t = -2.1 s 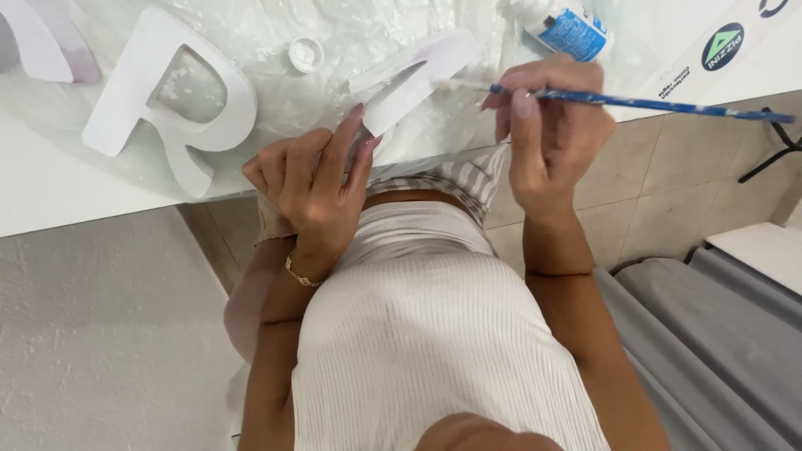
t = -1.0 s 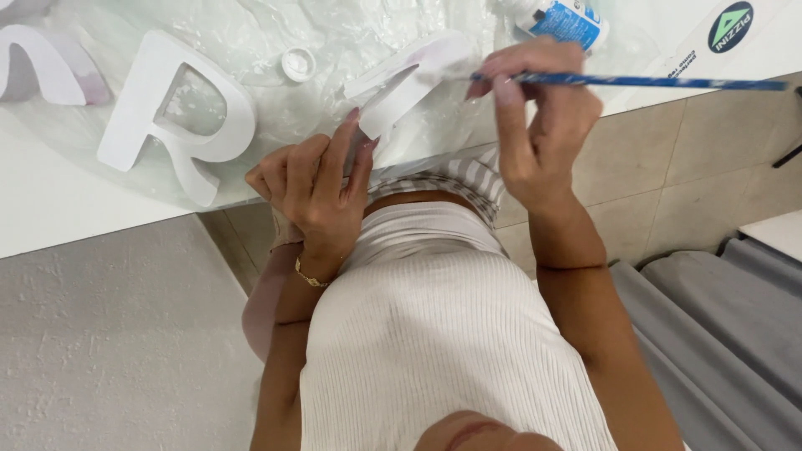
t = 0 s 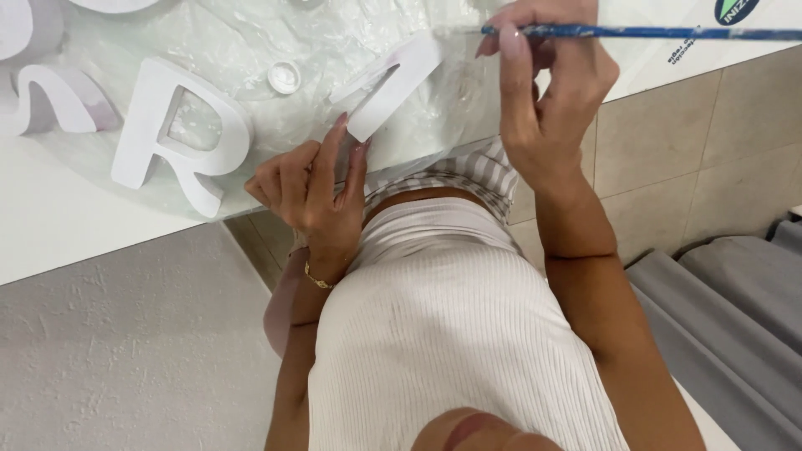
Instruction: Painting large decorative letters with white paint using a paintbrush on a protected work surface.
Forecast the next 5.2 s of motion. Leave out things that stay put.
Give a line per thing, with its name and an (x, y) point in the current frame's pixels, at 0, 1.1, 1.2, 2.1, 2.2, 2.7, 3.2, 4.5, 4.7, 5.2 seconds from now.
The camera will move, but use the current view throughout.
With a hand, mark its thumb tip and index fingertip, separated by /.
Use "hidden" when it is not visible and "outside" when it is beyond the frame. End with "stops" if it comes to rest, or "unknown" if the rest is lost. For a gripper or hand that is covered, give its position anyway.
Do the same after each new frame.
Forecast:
blue paintbrush: (627, 33) (607, 53) (509, 67) (474, 158) (443, 170) (402, 203) (404, 189) (468, 151) (464, 149) (452, 159)
small white paint cap: (283, 78) (283, 78) (283, 78) (301, 83) (307, 96) (318, 107) (327, 112) (297, 96) stops
left hand: (361, 134)/(341, 124) (358, 134)/(343, 123) (359, 136)/(341, 124) (295, 89)/(282, 70) (307, 96)/(285, 82) (296, 120)/(294, 104) (300, 117)/(307, 113) (370, 148)/(336, 129) (371, 134)/(346, 118) (366, 129)/(350, 120)
right hand: (517, 23)/(503, 30) (486, 41)/(471, 42) (416, 75)/(407, 73) (438, 143)/(427, 136) (414, 157)/(401, 158) (374, 179)/(373, 180) (369, 160)/(371, 162) (487, 157)/(476, 148) (480, 157)/(474, 147) (463, 169)/(459, 161)

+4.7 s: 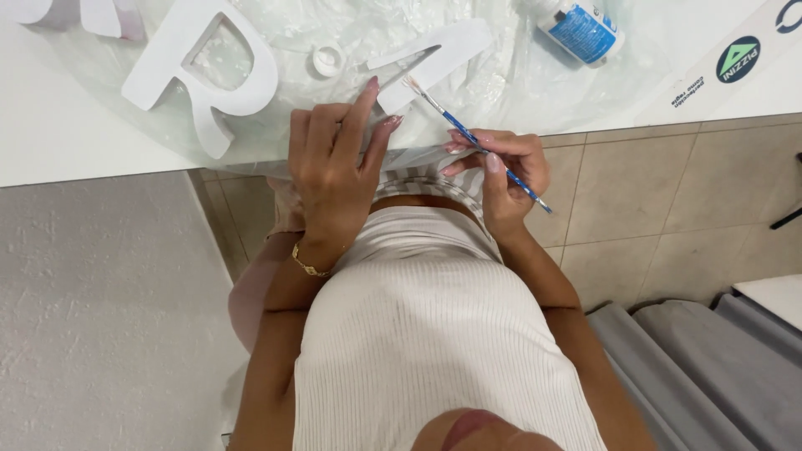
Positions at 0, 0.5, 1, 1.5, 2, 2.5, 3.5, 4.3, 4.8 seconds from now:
blue paintbrush: (477, 144) (464, 152) (485, 158) (485, 157) (549, 142) (531, 167) (509, 162) (520, 157) (526, 162)
right hand: (492, 154)/(487, 144) (472, 165)/(471, 155) (493, 171)/(490, 163) (492, 170)/(489, 159) (564, 165)/(553, 150) (503, 150)/(476, 137) (459, 138)/(451, 132) (469, 124)/(460, 119) (477, 131)/(467, 129)

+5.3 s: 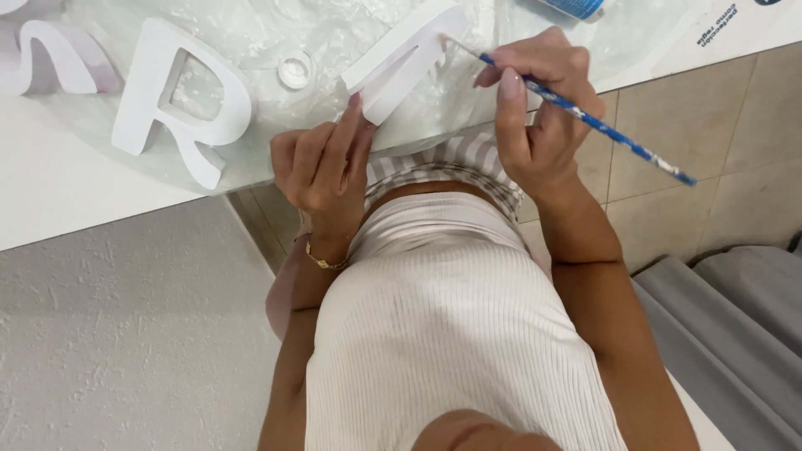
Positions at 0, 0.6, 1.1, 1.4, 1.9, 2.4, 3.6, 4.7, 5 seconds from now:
blue paintbrush: (568, 108) (575, 102) (507, 179) (445, 196) (462, 204) (478, 198) (506, 170) (524, 154) (520, 138)
right hand: (513, 67)/(502, 62) (512, 66)/(499, 63) (484, 130)/(468, 120) (430, 182)/(405, 160) (442, 190)/(416, 169) (452, 177)/(427, 154) (479, 133)/(449, 123) (497, 119)/(467, 103) (500, 99)/(466, 86)

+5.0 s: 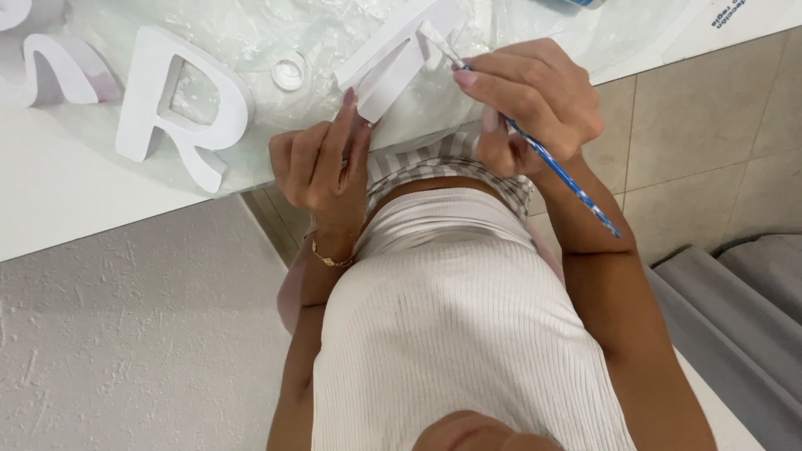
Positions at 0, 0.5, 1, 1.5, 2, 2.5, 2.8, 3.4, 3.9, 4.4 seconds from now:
blue paintbrush: (521, 132) (546, 137) (555, 132) (471, 179) (527, 110) (496, 117) (561, 93) (593, 76) (584, 67) (570, 122)
right hand: (499, 91)/(464, 79) (513, 100)/(484, 84) (519, 90)/(491, 77) (428, 161)/(407, 142) (467, 81)/(454, 74) (431, 100)/(414, 89) (493, 57)/(480, 65) (533, 42)/(520, 37) (517, 27)/(501, 21) (515, 98)/(495, 85)

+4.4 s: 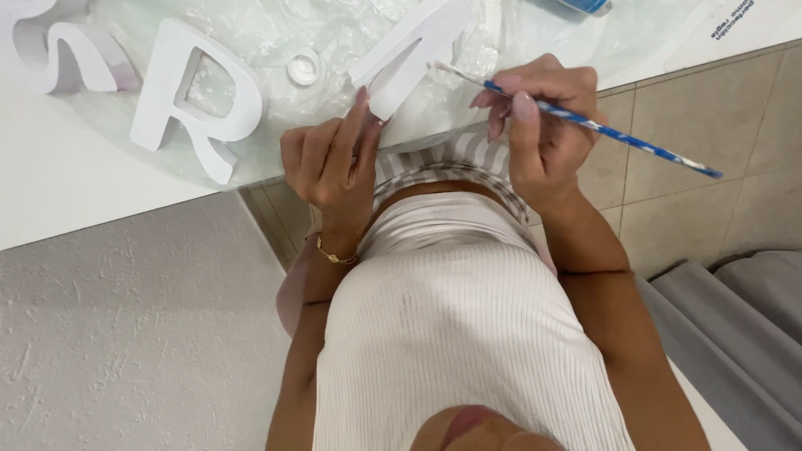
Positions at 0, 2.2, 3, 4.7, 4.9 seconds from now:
blue paintbrush: (576, 120) outside outside hidden hidden
white narrow V-like decorative letter: (411, 53) outside outside hidden hidden
small white paint cap: (302, 69) (302, 69) (302, 69) (368, 103) (365, 97)
white V-shaped letter with pinkish edges: hidden hidden outside (414, 50) (414, 50)
right hand: (523, 96)/(504, 84) outside outside/(788, 108) unknown

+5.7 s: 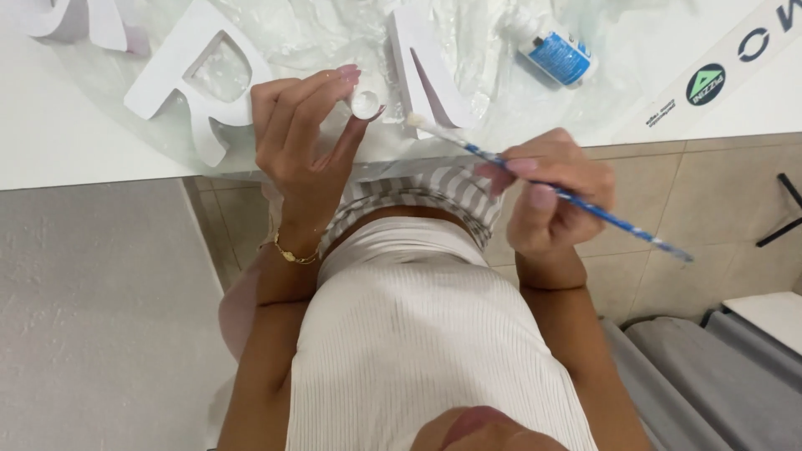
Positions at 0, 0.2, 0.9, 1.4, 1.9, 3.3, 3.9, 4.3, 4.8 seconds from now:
blue paintbrush: (549, 187) (489, 189) (463, 203) (452, 201) (556, 151) hidden outside (683, 162) (525, 184)
small white paint cap: (365, 104) (371, 111) (380, 113) (381, 113) (372, 104) (362, 96) stops
white V-shaped letter with pinkish edges: (424, 73) (424, 73) (424, 73) (424, 73) (424, 73) (436, 58) (441, 52) (448, 93) (456, 104)
left hand: (363, 98)/(354, 85) (370, 109)/(358, 93) (368, 104)/(369, 97) (365, 97)/(375, 96) (370, 102)/(362, 88) (425, 103)/(453, 115) (411, 87)/(443, 104) (413, 136)/(412, 131) (427, 139)/(419, 129)
right hand: (542, 179)/(516, 163) (472, 173)/(452, 166) (438, 172)/(430, 170) (439, 163)/(422, 166) (544, 138)/(517, 136) unknown

